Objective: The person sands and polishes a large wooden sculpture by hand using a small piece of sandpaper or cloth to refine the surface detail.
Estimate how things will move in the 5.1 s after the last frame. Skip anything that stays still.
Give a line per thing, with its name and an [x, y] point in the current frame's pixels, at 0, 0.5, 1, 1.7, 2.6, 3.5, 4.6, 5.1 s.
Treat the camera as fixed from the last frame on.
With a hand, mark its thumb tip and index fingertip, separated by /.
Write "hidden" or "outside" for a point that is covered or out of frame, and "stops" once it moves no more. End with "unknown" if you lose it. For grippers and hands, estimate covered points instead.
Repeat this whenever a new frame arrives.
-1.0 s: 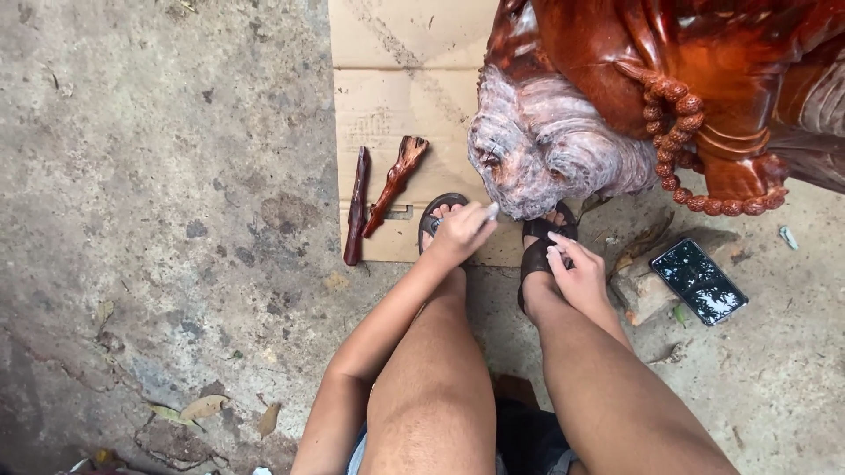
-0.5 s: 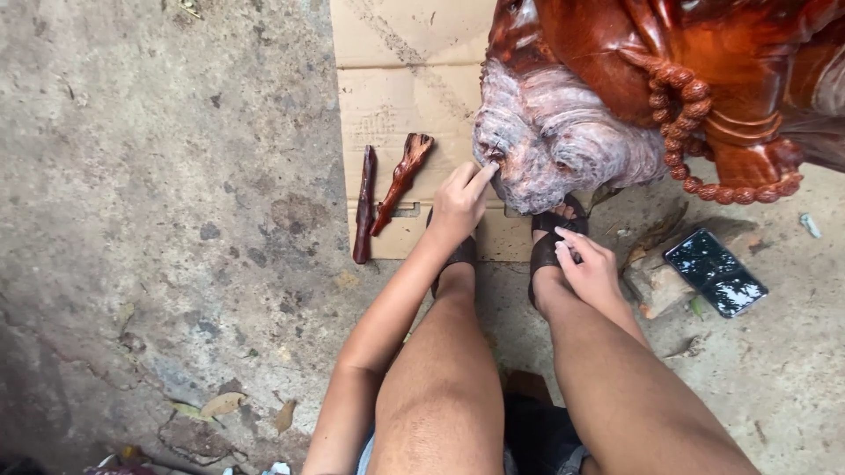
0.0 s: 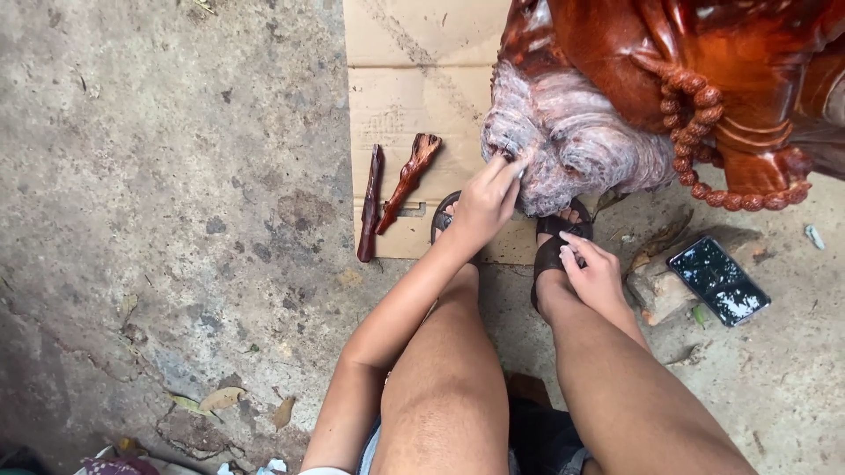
small folded piece of sandpaper: [520, 168] [515, 153] [499, 134] [488, 88] [511, 30] [532, 8] [521, 38] [518, 51]
left hand: [516, 175]/[528, 162] [508, 162]/[517, 154] [497, 144]/[504, 137] [486, 92]/[494, 91] [510, 37]/[517, 26] [527, 23]/[545, 6] [502, 44]/[515, 27] [506, 58]/[514, 40]

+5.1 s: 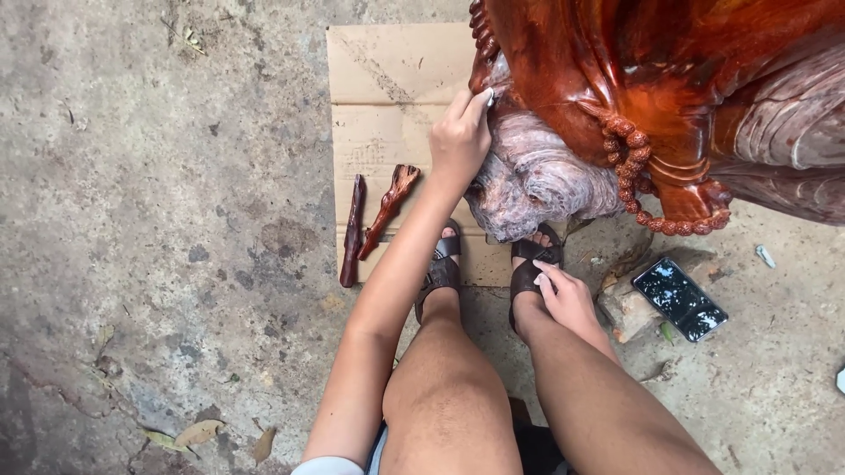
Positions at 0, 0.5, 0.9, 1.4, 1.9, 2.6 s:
small folded piece of sandpaper: [490, 98] [496, 111] [497, 103] [493, 99] [501, 75] [528, 129]
left hand: [480, 104]/[486, 89] [488, 112]/[499, 107] [488, 109]/[494, 95] [485, 106]/[490, 93] [498, 76]/[505, 72] [522, 128]/[531, 115]
right hand: [545, 282]/[538, 264] [547, 283]/[537, 268] [545, 284]/[539, 265] [544, 283]/[537, 267] [542, 280]/[532, 266] [530, 268]/[524, 257]

